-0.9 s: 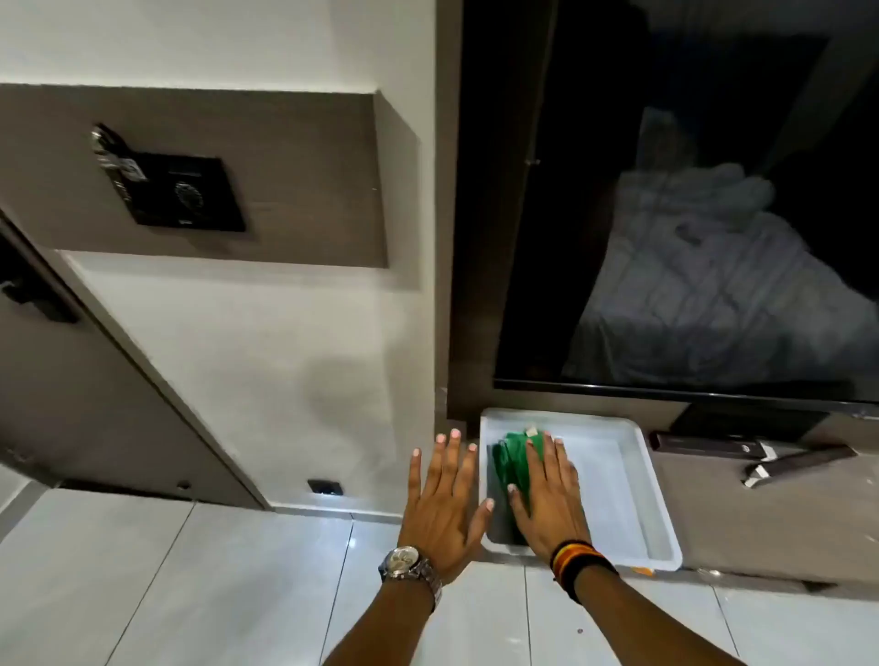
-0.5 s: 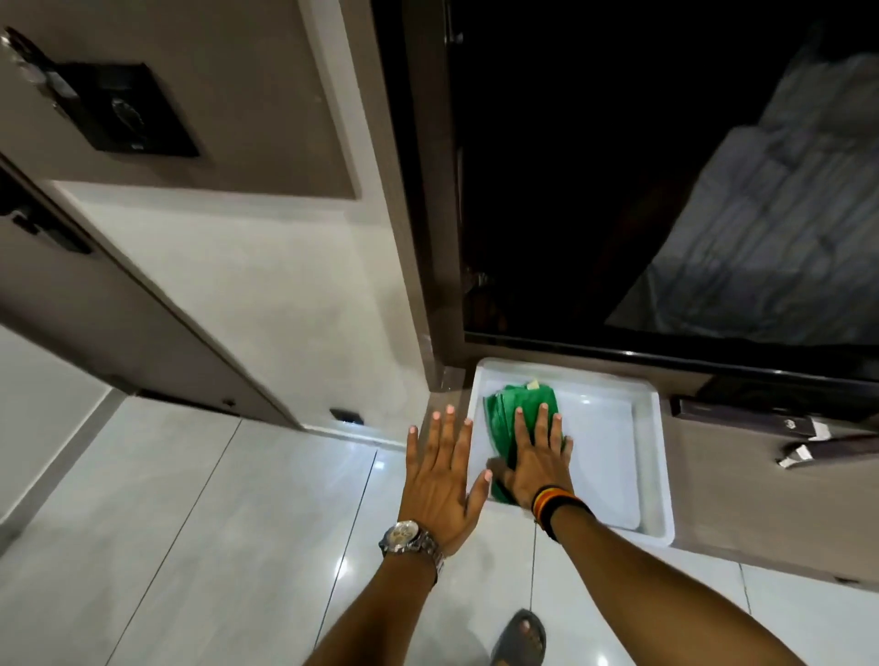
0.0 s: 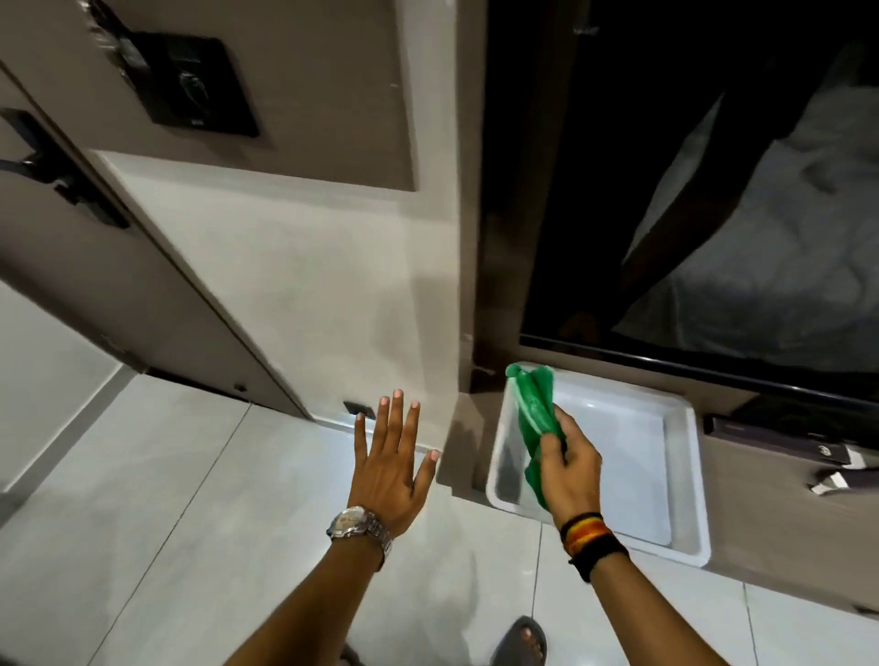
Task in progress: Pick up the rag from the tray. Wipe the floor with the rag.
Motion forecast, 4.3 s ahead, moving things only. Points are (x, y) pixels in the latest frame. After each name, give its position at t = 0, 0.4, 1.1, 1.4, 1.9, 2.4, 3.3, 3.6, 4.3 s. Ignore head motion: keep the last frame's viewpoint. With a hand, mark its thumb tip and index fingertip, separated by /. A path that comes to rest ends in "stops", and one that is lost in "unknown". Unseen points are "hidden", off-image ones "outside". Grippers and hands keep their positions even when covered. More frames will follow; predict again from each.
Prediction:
green rag: (537, 426) (329, 407) (358, 476) (370, 480) (399, 486) (381, 456) (352, 464) (333, 449) (351, 446)
left hand: (432, 451)/(417, 404) (274, 461)/(265, 422) (308, 511)/(296, 492) (332, 519)/(319, 505) (339, 493)/(326, 477) stops
right hand: (550, 438)/(546, 405) (347, 420)/(331, 387) (368, 482)/(363, 465) (381, 488)/(373, 475) (396, 497)/(391, 480) (376, 464)/(368, 446) (352, 474)/(336, 464) (331, 454)/(320, 442) (352, 454)/(338, 440)

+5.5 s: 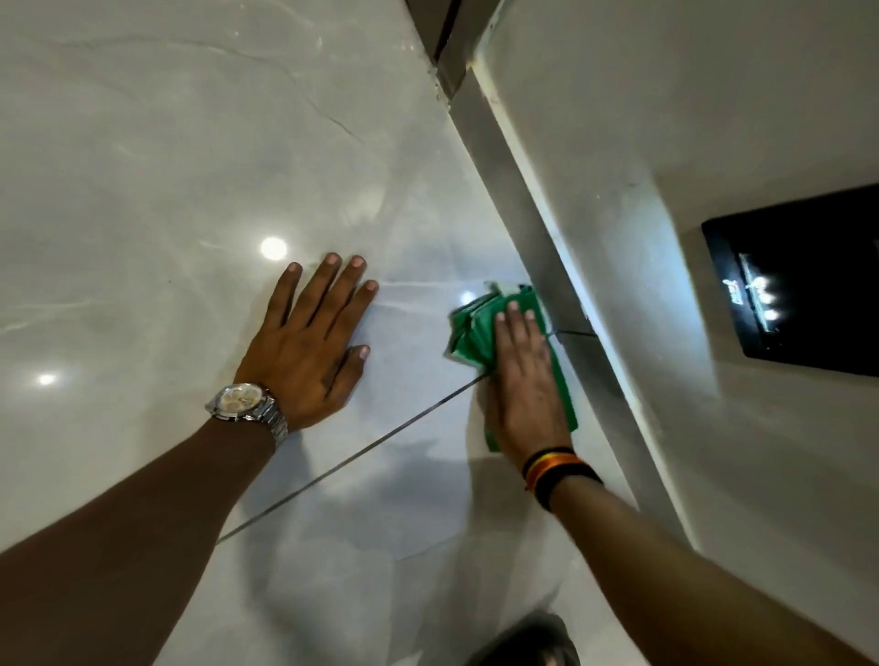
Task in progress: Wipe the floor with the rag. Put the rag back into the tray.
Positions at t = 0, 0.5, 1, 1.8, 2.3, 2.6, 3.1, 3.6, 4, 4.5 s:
green rag: (514, 357) (419, 183) (406, 128) (371, 76) (520, 362) (468, 259) (587, 475) (363, 364) outside hidden
left hand: (358, 337)/(361, 271) (358, 340)/(363, 274) (361, 341)/(362, 275) (361, 340)/(363, 276) (356, 339)/(361, 274) (356, 340)/(359, 274) (359, 345)/(362, 277) (259, 529)/(251, 435) outside/(4, 610) unknown
right hand: (509, 372)/(508, 312) (425, 202)/(396, 131) (387, 131)/(391, 63) (346, 82)/(340, 8) (490, 369)/(515, 320) (453, 274)/(460, 215) (587, 513)/(604, 461) (369, 361)/(375, 306) outside unknown

